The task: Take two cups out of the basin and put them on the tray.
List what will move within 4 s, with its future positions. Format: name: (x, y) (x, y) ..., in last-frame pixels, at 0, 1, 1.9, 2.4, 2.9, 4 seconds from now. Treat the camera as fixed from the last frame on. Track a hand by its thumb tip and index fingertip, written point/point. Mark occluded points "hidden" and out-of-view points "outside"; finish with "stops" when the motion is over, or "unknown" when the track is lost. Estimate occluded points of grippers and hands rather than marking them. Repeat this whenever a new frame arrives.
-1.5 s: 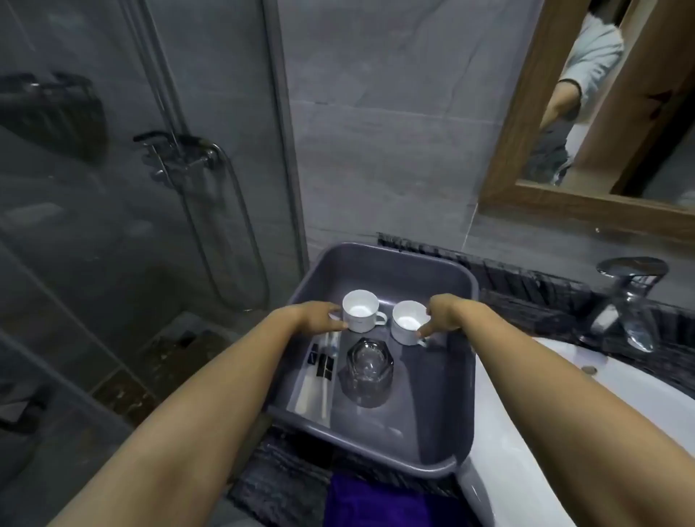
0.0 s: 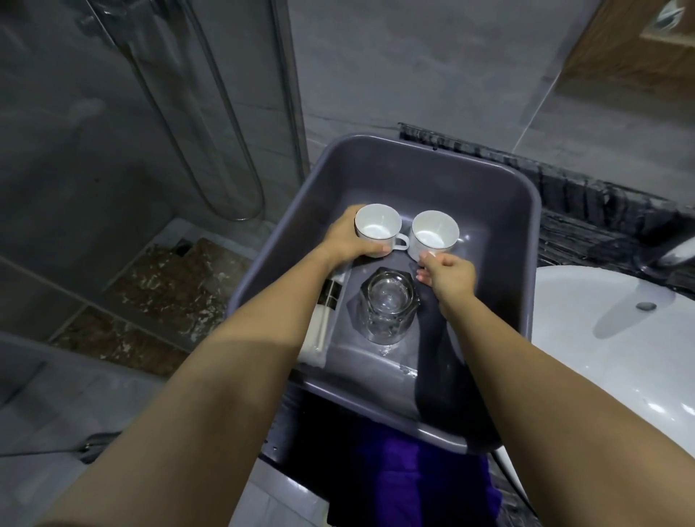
white ceramic cup: (378, 228) (501, 185) outside outside outside outside
white ceramic cup: (433, 236) (670, 200) outside outside outside outside
left hand: (389, 250)/(371, 211) (541, 228)/(516, 169) outside outside outside outside
right hand: (421, 257)/(419, 268) outside outside outside outside outside

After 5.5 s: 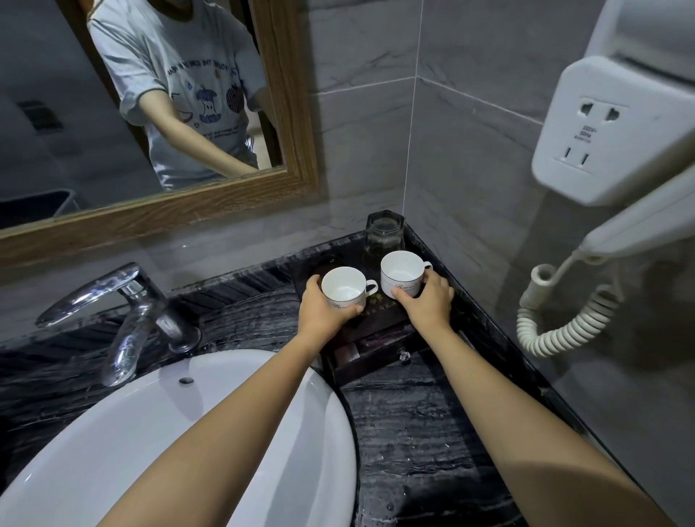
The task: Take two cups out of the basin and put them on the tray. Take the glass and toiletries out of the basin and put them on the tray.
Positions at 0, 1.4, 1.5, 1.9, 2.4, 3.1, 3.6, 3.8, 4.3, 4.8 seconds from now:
white ceramic cup: (402, 273) hidden hidden hidden hidden hidden hidden hidden hidden (392, 283)
clear faceted drinking glass: outside outside outside outside outside outside outside outside outside (73, 311)
left hand: (361, 307)/(320, 275) outside outside outside outside outside outside outside outside outside
right hand: (393, 289)/(424, 272) outside outside outside outside outside outside outside outside (21, 313)/(73, 233)

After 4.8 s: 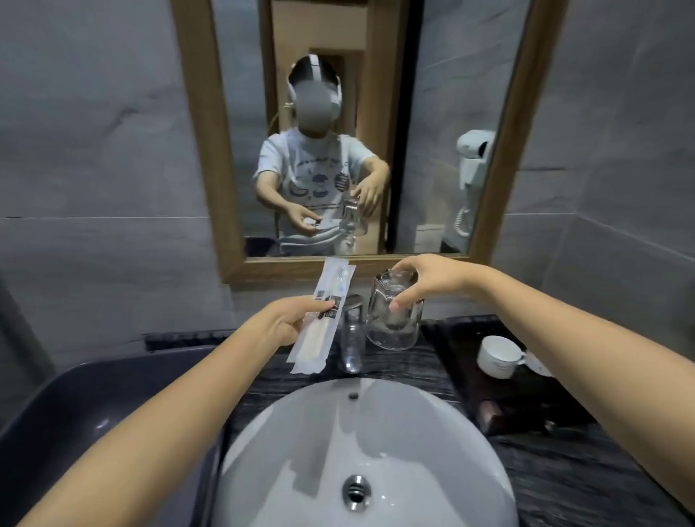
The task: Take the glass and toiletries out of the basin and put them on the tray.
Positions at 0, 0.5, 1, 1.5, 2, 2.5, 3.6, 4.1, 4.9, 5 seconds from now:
clear faceted drinking glass: (394, 310) (472, 299) (486, 308) (482, 320) (480, 320) (486, 319) stops
wrapped toothbrush packet: (328, 315) (406, 317) (420, 326) (433, 337) (436, 346) (447, 349) (460, 362) (473, 367) (499, 402) (504, 407)
wrapped comb packet: (317, 312) (399, 313) (414, 320) (426, 331) (430, 338) (441, 340) (454, 354) (466, 357) (492, 393) (497, 398)
dark wooden tray drawer: (543, 418) (543, 418) (543, 418) (543, 418) (543, 418) (543, 418) (543, 418) (545, 415) (556, 439) (561, 444)
left hand: (335, 311)/(334, 312) (406, 304)/(406, 306) (416, 319)/(420, 315) (429, 330)/(433, 325) (431, 340)/(436, 334) (443, 341)/(448, 336) (455, 356)/(459, 350) (467, 361)/(472, 356) (493, 397)/(498, 392) (499, 404)/(505, 399)
right hand: (388, 302)/(391, 268) (468, 295)/(476, 265) (479, 309)/(490, 293) (474, 324)/(485, 308) (473, 327)/(483, 304) (481, 321)/(494, 294) (489, 361)/(522, 358) (525, 393)/(529, 386) (560, 431)/(552, 429) (563, 437)/(556, 434)

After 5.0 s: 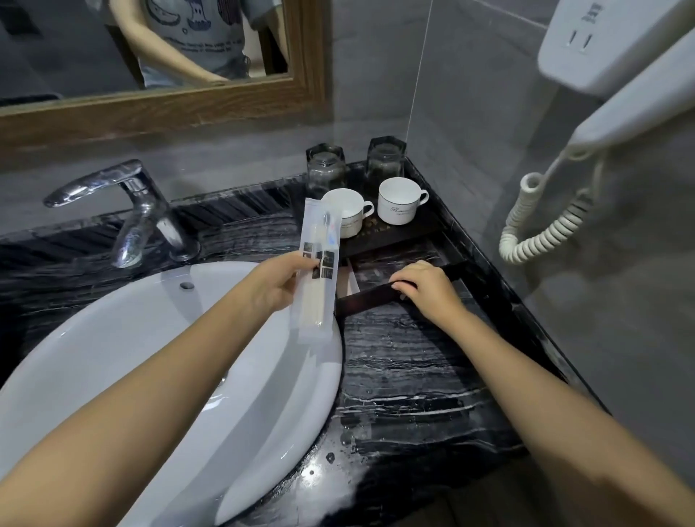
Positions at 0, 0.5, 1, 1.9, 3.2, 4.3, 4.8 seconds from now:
wrapped toothbrush packet: (325, 271) (362, 309) (382, 303) (437, 288) (417, 272) (409, 254) (409, 254)
wrapped comb packet: (309, 263) (349, 297) (366, 291) (338, 259) (351, 257) (411, 279) (392, 278)
dark wooden tray drawer: (399, 290) (415, 313) (420, 324) stops
left hand: (319, 268)/(322, 263) (353, 297)/(357, 291) (373, 293)/(375, 283) (333, 255)/(336, 248) (345, 261)/(346, 255) (323, 245)/(320, 235) (355, 274)/(337, 240)
right hand: (395, 285)/(390, 283) (411, 308)/(405, 305) (401, 292)/(397, 293) (425, 285)/(431, 286) (421, 290)/(430, 280) (420, 295)/(419, 296) (402, 287)/(403, 287)

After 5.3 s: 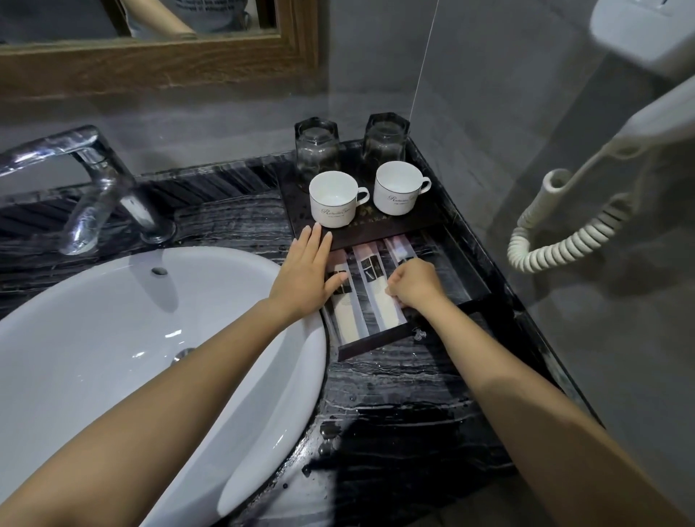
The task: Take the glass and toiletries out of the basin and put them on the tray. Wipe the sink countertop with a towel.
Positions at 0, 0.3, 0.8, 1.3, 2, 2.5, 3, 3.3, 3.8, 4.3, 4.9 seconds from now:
dark wooden tray drawer: (410, 327) (410, 327) (410, 327) (413, 327) (393, 281) (386, 266) (381, 251) stops
left hand: (343, 270)/(325, 229) (344, 271)/(325, 229) (344, 273)/(325, 230) (343, 273)/(325, 230) (344, 273)/(325, 230) (345, 277)/(324, 230) (346, 279)/(324, 230) (347, 280)/(324, 231) (342, 282)/(325, 236) (257, 357)/(249, 306) outside
right hand: (393, 287)/(391, 291) (395, 293)/(395, 295) (391, 284)/(394, 286) (407, 326)/(411, 321) (395, 287)/(409, 279) (386, 274)/(393, 270) (377, 256)/(385, 251) (376, 254)/(385, 250) (362, 255)/(395, 248) (283, 340)/(341, 294) outside

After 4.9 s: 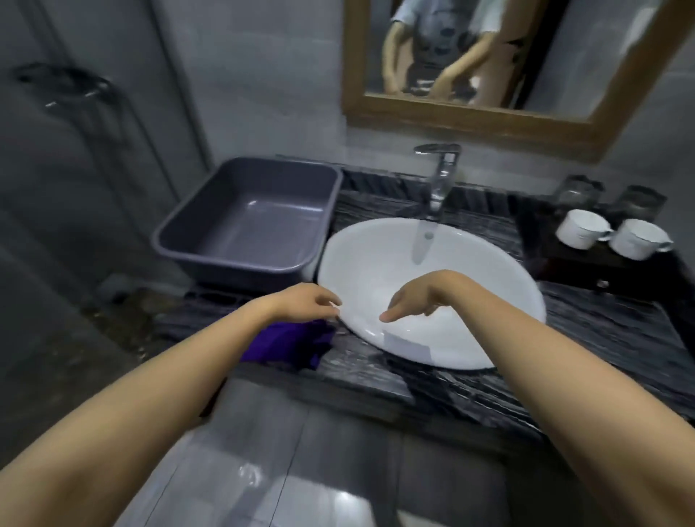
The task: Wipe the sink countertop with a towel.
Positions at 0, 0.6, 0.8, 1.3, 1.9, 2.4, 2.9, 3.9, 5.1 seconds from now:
purple towel: (289, 341) (275, 332) (275, 330) (288, 344) (457, 276) (653, 306) (669, 307) (628, 323) (591, 304)
left hand: (336, 314)/(339, 307) (263, 351)/(261, 315) (268, 348)/(266, 314) (277, 338)/(274, 328) (439, 261)/(430, 254) (622, 284)/(609, 276) (640, 291)/(643, 283) (556, 300)/(552, 281) (553, 301)/(539, 274)
right hand: (378, 317)/(391, 310) (281, 351)/(289, 316) (288, 341)/(291, 318) (297, 332)/(292, 325) (474, 263)/(466, 263) (680, 301)/(663, 290) (692, 305)/(680, 297) (605, 336)/(591, 312) (564, 305)/(555, 287)

